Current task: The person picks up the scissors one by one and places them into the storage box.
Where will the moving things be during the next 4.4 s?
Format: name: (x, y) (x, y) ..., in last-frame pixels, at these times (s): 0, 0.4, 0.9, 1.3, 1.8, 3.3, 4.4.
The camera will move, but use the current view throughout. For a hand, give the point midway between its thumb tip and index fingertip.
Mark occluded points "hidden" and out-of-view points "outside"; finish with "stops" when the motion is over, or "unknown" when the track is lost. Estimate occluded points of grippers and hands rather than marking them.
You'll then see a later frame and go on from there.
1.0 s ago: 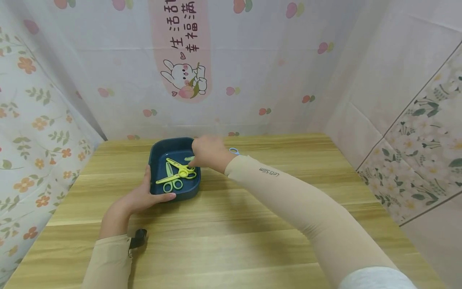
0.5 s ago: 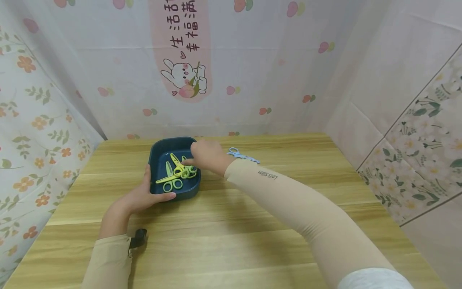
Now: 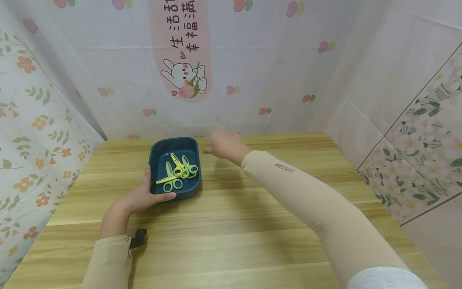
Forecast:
light blue scissors: hidden hidden hidden (231, 154) (232, 158) (268, 178) (252, 160)
right hand: (212, 153) (225, 153) (227, 158) (231, 164) (231, 171) (275, 191) (262, 170)

